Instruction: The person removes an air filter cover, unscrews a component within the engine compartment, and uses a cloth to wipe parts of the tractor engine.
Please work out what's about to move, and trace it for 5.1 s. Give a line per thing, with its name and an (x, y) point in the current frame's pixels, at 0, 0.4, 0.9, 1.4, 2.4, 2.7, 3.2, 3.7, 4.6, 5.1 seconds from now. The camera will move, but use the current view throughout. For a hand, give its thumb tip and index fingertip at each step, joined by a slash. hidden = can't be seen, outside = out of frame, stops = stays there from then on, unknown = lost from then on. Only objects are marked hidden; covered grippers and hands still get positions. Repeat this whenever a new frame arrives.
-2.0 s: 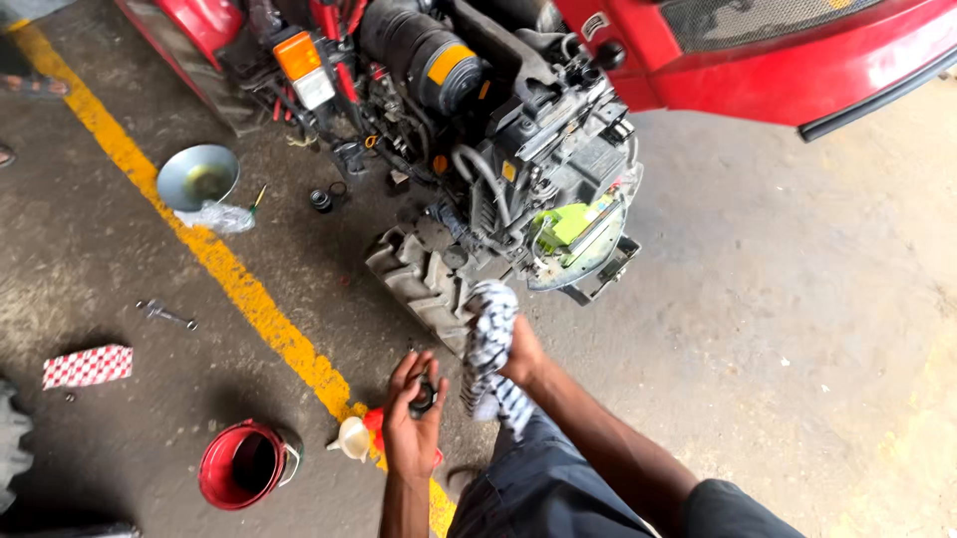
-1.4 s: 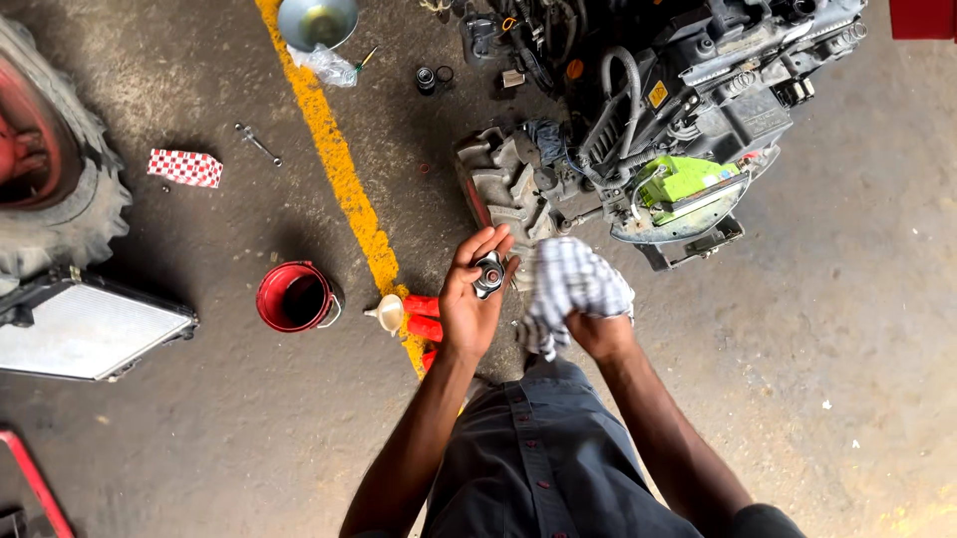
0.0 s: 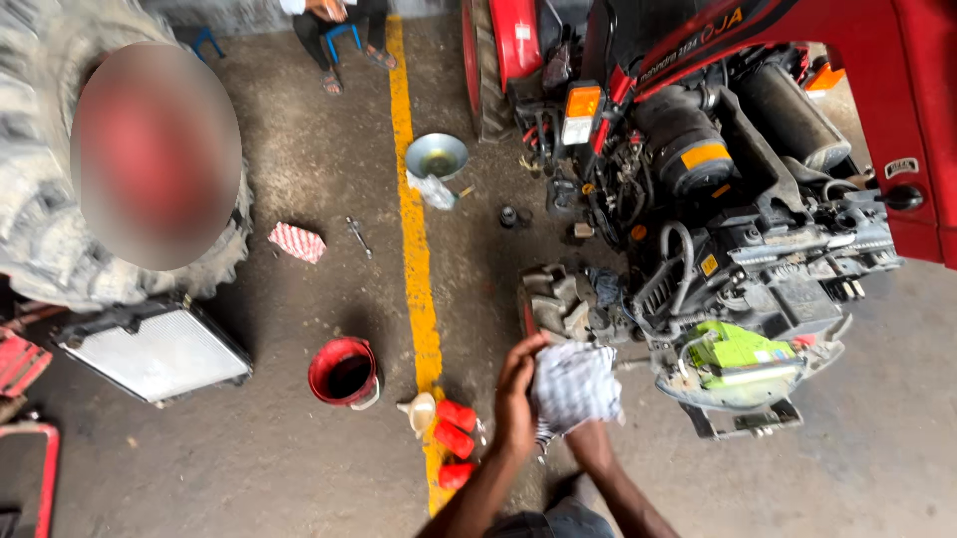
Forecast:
checked white and navy cloth: (576, 389) (569, 384) (574, 382) (577, 396) (563, 396) (559, 385) (566, 407) (561, 391) (546, 403) (541, 402)
left hand: (526, 360)/(537, 339) (540, 359)/(557, 339) (539, 358)/(558, 340) (518, 356)/(523, 331) (539, 369)/(553, 346) (542, 370)/(551, 345) (545, 394)/(560, 365) (533, 379)/(546, 357) (505, 398)/(521, 371) (514, 394)/(522, 371)
right hand: (555, 396)/(559, 367) (562, 385)/(556, 364) (560, 376)/(554, 359) (602, 364)/(581, 351) (558, 397)/(549, 392) (553, 382)/(552, 363) (553, 409)/(549, 389) (557, 391)/(552, 371) (533, 389)/(524, 379) (535, 405)/(521, 390)

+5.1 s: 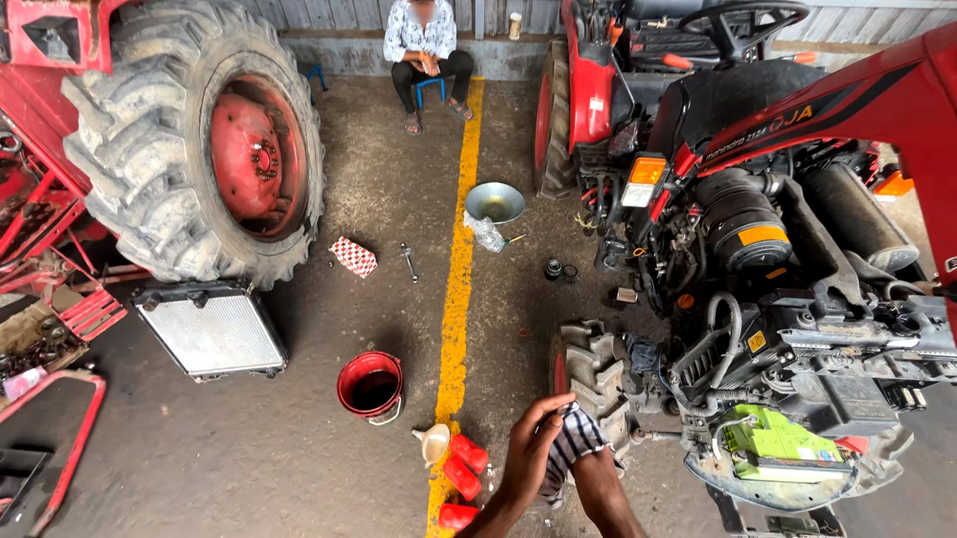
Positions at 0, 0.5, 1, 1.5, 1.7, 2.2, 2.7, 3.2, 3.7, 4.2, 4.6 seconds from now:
checked white and navy cloth: (576, 441) (583, 438) (635, 454) (616, 453) (615, 455) (651, 464) (708, 529) outside outside outside outside
round metal radiator cap: hidden hidden (556, 430) (575, 445) (582, 451) (629, 483) (681, 518) outside outside hidden hidden
left hand: (557, 418)/(568, 400) (563, 415)/(574, 393) (539, 400)/(562, 379) (590, 425)/(600, 399) (588, 428)/(598, 401) (624, 438)/(651, 416) (697, 492)/(724, 475) outside outside outside outside
right hand: (570, 443)/(558, 425) (579, 427)/(564, 413) (641, 443)/(623, 423) (593, 458)/(596, 438) (607, 442)/(604, 425) (628, 467)/(635, 444) (698, 517)/(698, 489) outside outside outside outside

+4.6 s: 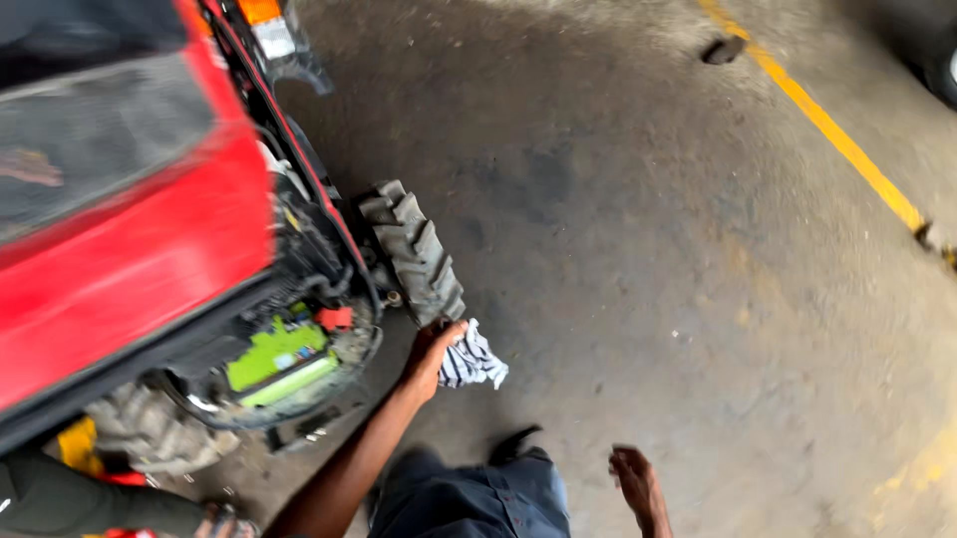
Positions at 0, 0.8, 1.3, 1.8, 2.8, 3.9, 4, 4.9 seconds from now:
checked white and navy cloth: (471, 359) (447, 206) (410, 153) (430, 145) (389, 76) (392, 73) (394, 65) (379, 134)
left hand: (461, 327)/(460, 334) (421, 192)/(413, 186) (388, 150)/(371, 157) (406, 148)/(394, 157) (396, 79)/(389, 99) (222, 98)/(204, 92) (221, 91)/(203, 86) (202, 144)/(193, 144)
right hand: (611, 446)/(610, 440) (567, 188)/(560, 187) (472, 63)/(463, 69) (285, 23)/(250, 14) (81, 136)/(64, 138) (76, 180)/(66, 194) (78, 180)/(68, 195) (117, 191)/(123, 209)

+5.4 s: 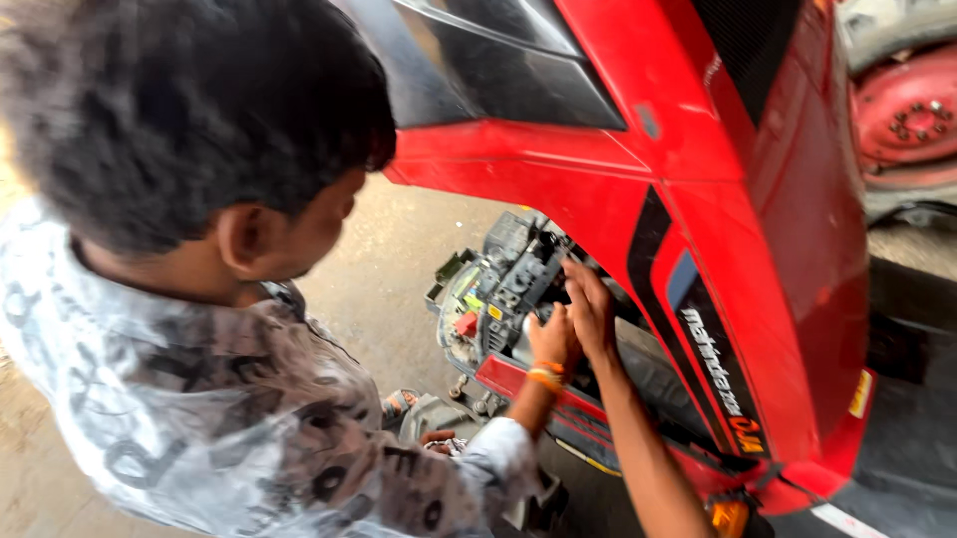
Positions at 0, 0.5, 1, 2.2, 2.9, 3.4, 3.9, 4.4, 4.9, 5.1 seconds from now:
checked white and navy cloth: (444, 445) (515, 509) hidden (511, 429) hidden hidden hidden hidden hidden hidden
left hand: (555, 324)/(553, 309) (576, 318)/(569, 310) (589, 355)/(581, 332) (496, 425)/(510, 394) (526, 310)/(528, 272) (525, 314)/(527, 275) (526, 313)/(528, 275) (523, 314)/(526, 275) (522, 288)/(519, 277) (538, 257)/(532, 250)
right hand: (573, 282)/(568, 263) (541, 494)/(534, 476) (571, 478)/(568, 467) (524, 311)/(544, 302) (542, 324)/(561, 302) (542, 323)/(554, 299) (537, 324)/(557, 300) (536, 322)/(565, 309) (536, 324)/(559, 307) (542, 329)/(546, 302)

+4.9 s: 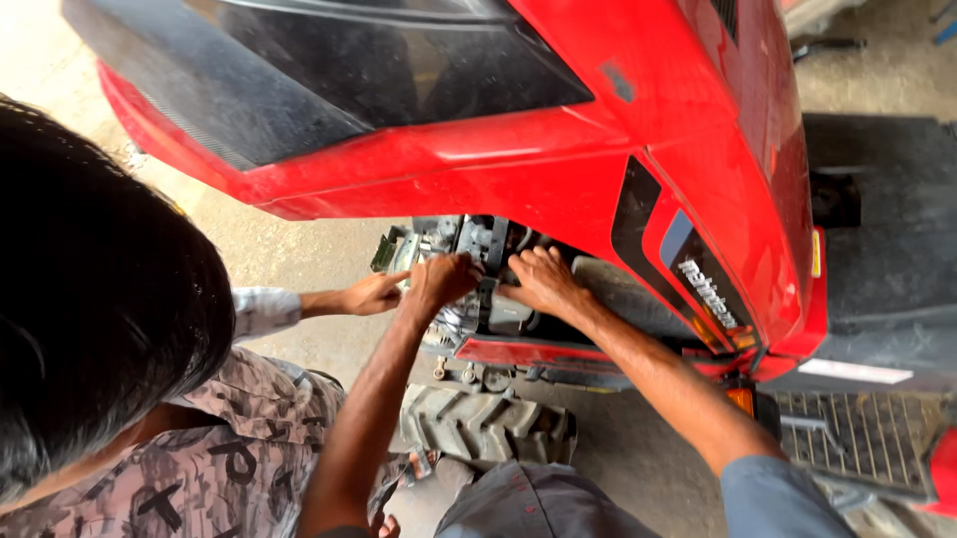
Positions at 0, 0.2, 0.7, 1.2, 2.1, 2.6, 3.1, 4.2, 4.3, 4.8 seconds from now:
checked white and navy cloth: hidden hidden hidden hidden hidden hidden hidden (461, 337) (454, 362) (466, 356)
round metal radiator cap: hidden hidden hidden (465, 269) (515, 316) hidden hidden hidden hidden hidden
left hand: (477, 270)/(469, 259) (479, 232)/(469, 226) (476, 240)/(475, 214) (459, 279)/(451, 268) (517, 337)/(493, 278) (513, 334)/(492, 286) (519, 336)/(496, 287) (462, 318)/(449, 314) (452, 332)/(445, 329) (470, 343)/(465, 313)
right hand: (504, 299)/(520, 273) (513, 303)/(505, 276) (513, 298)/(506, 265) (518, 298)/(519, 269) (532, 300)/(531, 270) (526, 285)/(531, 263) (516, 266)/(514, 257) (492, 298)/(506, 266) (496, 303)/(489, 263) (491, 297)/(506, 268)

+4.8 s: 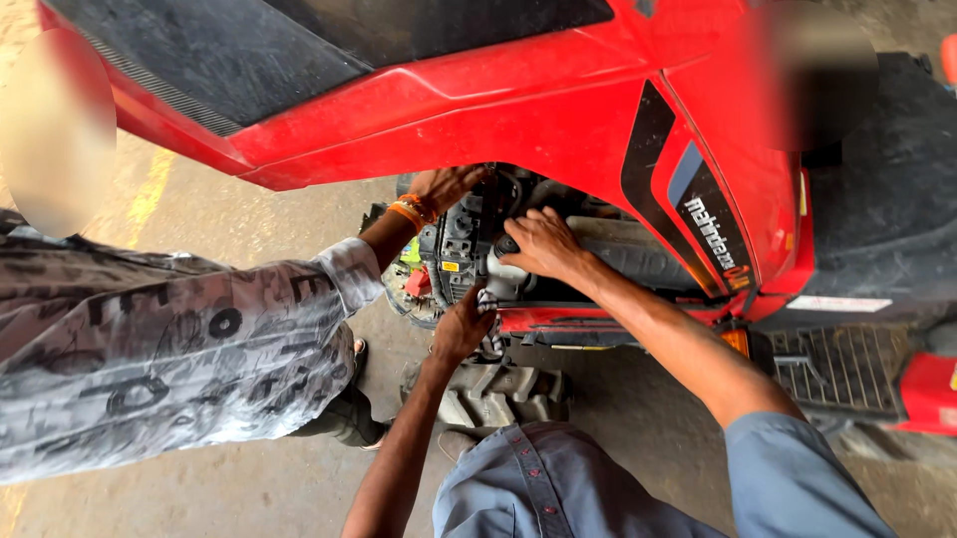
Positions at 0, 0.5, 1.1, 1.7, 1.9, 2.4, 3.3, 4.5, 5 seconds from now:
left hand: (490, 315)/(480, 286) (501, 314)/(480, 259) (499, 313)/(478, 262) (493, 314)/(475, 264) (494, 316)/(477, 266) (491, 310)/(479, 262) (492, 305)/(488, 266) stops

